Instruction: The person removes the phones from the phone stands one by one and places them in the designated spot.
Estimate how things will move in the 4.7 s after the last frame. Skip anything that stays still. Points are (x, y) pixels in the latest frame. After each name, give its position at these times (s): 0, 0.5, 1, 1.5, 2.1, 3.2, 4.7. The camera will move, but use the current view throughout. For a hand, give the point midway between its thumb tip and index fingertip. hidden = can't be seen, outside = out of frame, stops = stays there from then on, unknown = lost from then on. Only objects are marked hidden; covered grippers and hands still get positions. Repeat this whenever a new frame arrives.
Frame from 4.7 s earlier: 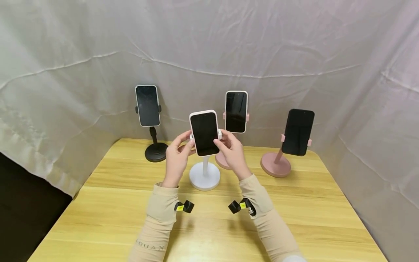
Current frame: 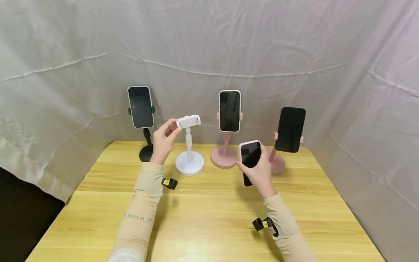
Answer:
phone in pale pink case: (251, 162) (265, 177) (262, 194) (263, 200) stops
left hand: (181, 124) (180, 119) (179, 118) (179, 118) (177, 117) (206, 115) (219, 117)
right hand: (249, 153) (264, 166) (261, 181) (261, 189) (259, 183) (248, 129) (240, 119)

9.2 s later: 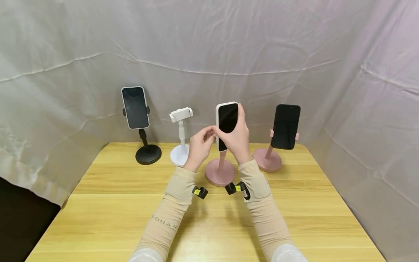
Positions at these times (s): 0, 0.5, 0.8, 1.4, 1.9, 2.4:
phone in white case: (227, 125) (228, 124) (231, 117) (247, 116) (255, 133) (253, 153)
tall pink phone stand: (222, 161) (222, 161) (222, 160) (222, 155) (220, 149) (217, 144)
left hand: (216, 130) (217, 130) (218, 130) (218, 127) (216, 122) (213, 118)
right hand: (228, 115) (229, 113) (232, 106) (249, 106) (258, 125) (255, 142)

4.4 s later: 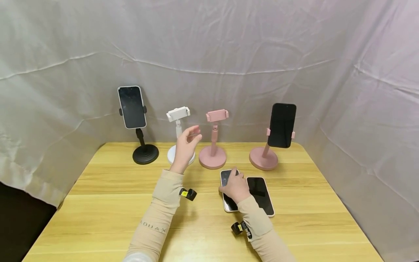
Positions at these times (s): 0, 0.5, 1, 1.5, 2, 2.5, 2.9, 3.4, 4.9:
phone in black case: (282, 125) (282, 125) (282, 125) (282, 125) (282, 125) (282, 125) (281, 126) (276, 126) (261, 124)
short pink phone stand: (265, 152) (265, 152) (265, 152) (265, 152) (265, 152) (265, 152) (266, 152) (262, 153) (249, 151)
left hand: (201, 131) (201, 133) (212, 135) (226, 131) (246, 129) (266, 127) (271, 130) (265, 130) (251, 130)
right hand: (229, 177) (228, 179) (236, 166) (258, 156) (289, 146) (295, 134) (294, 132) (288, 133) (263, 110)

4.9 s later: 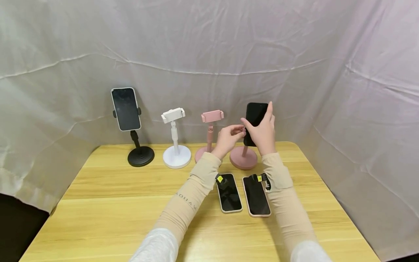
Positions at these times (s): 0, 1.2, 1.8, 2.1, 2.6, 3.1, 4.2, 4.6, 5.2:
phone in black case: (256, 124) (256, 124) (258, 124) (258, 125) (260, 124) (259, 124) (285, 121) (293, 136) (293, 158)
left hand: (246, 130) (246, 130) (247, 131) (247, 130) (247, 130) (246, 128) (242, 127) (233, 131) (216, 140)
right hand: (258, 110) (257, 113) (258, 114) (259, 114) (260, 114) (257, 114) (286, 110) (295, 125) (294, 147)

